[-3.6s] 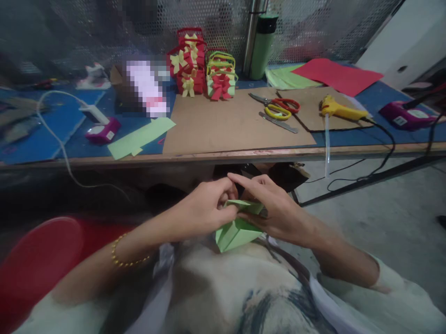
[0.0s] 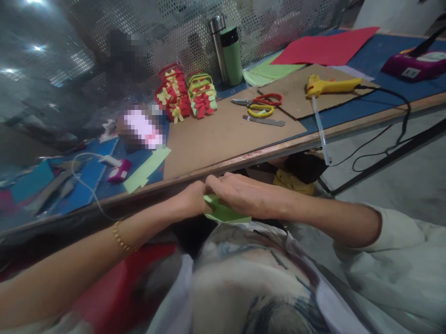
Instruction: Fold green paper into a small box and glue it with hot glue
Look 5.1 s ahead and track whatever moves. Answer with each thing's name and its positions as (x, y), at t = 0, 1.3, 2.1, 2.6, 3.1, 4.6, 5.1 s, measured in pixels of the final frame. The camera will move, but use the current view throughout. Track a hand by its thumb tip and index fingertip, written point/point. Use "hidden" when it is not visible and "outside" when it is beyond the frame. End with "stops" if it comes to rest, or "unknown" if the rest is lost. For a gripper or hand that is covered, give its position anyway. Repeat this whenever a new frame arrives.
folded green paper box: (224, 210) (229, 213) (225, 222) (222, 226) (221, 224) (199, 209) (204, 209)
left hand: (211, 211)/(215, 206) (217, 213)/(208, 209) (216, 234)/(218, 223) (215, 240)/(213, 225) (208, 235)/(212, 227) (186, 212)/(190, 209) (202, 215)/(195, 201)
right hand: (226, 198)/(213, 200) (227, 203)/(223, 199) (228, 207)/(230, 203) (224, 211)/(229, 211) (227, 211)/(227, 202) (219, 209)/(212, 197) (206, 215)/(207, 211)

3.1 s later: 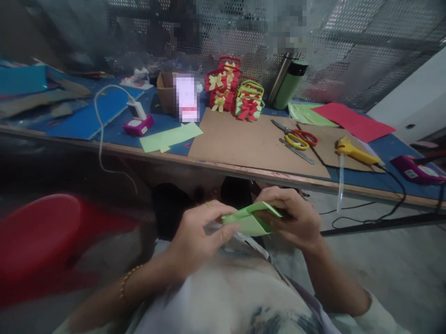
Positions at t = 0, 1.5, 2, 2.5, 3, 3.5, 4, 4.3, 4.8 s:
folded green paper box: (249, 220) (233, 197) (231, 199) (231, 200) (232, 201) (231, 200) (230, 206) (231, 209) (230, 213)
left hand: (240, 225)/(242, 219) (220, 195)/(215, 193) (229, 204)/(219, 189) (226, 200)/(217, 187) (229, 200)/(220, 192) (227, 198)/(220, 189) (234, 203)/(227, 197) (231, 203)/(229, 199) (224, 209)/(224, 198)
right hand: (256, 211)/(256, 202) (267, 205)/(246, 192) (240, 206)/(231, 203) (239, 201)/(233, 195) (236, 201)/(236, 198) (236, 199)/(233, 195) (233, 203)/(231, 201) (232, 207)/(234, 205) (239, 207)/(235, 203)

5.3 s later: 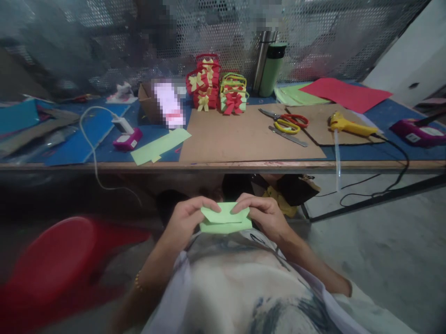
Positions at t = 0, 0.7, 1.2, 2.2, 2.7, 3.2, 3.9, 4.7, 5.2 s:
folded green paper box: (225, 217) (224, 215) (224, 219) (230, 209) (237, 192) (242, 174) (246, 162) (247, 146) (237, 135)
left hand: (209, 216)/(215, 213) (221, 208)/(218, 200) (223, 210)/(224, 201) (227, 197)/(226, 209) (233, 179)/(232, 191) (244, 158)/(239, 171) (256, 146)/(251, 157) (237, 138)/(232, 145) unknown
right hand: (241, 212)/(233, 216) (230, 205)/(225, 204) (226, 207)/(229, 215) (236, 195)/(243, 207) (242, 178)/(241, 190) (247, 158)/(250, 172) (258, 144)/(261, 159) (260, 135)/(261, 147) (248, 123)/(252, 131)

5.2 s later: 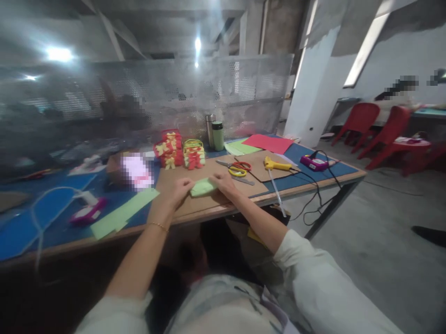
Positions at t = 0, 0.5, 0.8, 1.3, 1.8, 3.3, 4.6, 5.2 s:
right hand: (209, 178)/(214, 182) (204, 184)/(206, 186) (203, 186)/(206, 190) (205, 182)/(209, 186) (205, 182)/(209, 186) (205, 179)/(208, 181) (207, 179)/(212, 185) (209, 178)/(211, 181)

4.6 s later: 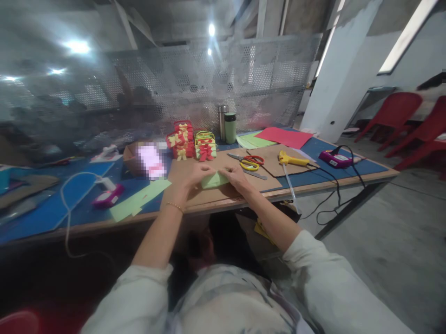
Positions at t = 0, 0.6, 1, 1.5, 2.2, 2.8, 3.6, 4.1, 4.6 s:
small green paper strip: hidden hidden hidden hidden hidden hidden (215, 166) (150, 126) hidden
left hand: (215, 173)/(214, 175) (218, 173)/(215, 174) (215, 173)/(213, 176) (214, 174)/(211, 177) (206, 169)/(203, 171) (207, 174)/(208, 172) (210, 167)/(214, 169) (144, 132)/(149, 129) (138, 170)/(138, 173)
right hand: (219, 171)/(223, 177) (221, 169)/(222, 173) (223, 169)/(224, 174) (225, 169)/(225, 174) (231, 164)/(227, 165) (248, 164)/(248, 165) (220, 167)/(219, 170) (223, 166)/(221, 168) (214, 184)/(212, 179)

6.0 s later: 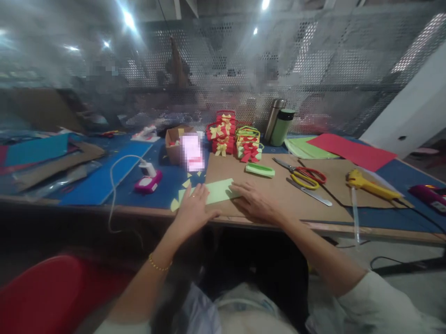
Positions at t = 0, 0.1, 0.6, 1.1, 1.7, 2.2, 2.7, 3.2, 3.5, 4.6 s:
rectangular green paper sheet: (209, 193) (212, 193) (221, 195) (244, 194) (252, 204) (252, 194) (253, 192) (252, 190) stops
left hand: (220, 212)/(211, 191) (219, 209)/(212, 189) (233, 220)/(229, 196) (212, 204)/(204, 184) (234, 211)/(242, 211) (233, 203)/(234, 206) (232, 198)/(230, 206) (231, 191)/(227, 197) (229, 186)/(226, 191) (227, 188)/(223, 189)
right hand: (235, 197)/(229, 189) (227, 206)/(225, 192) (239, 219)/(237, 198) (261, 220)/(259, 199) (277, 219)/(267, 213) (278, 207)/(273, 211) (275, 202)/(277, 211) (273, 192)/(274, 200) (274, 191)/(273, 191) (279, 194)/(276, 188)

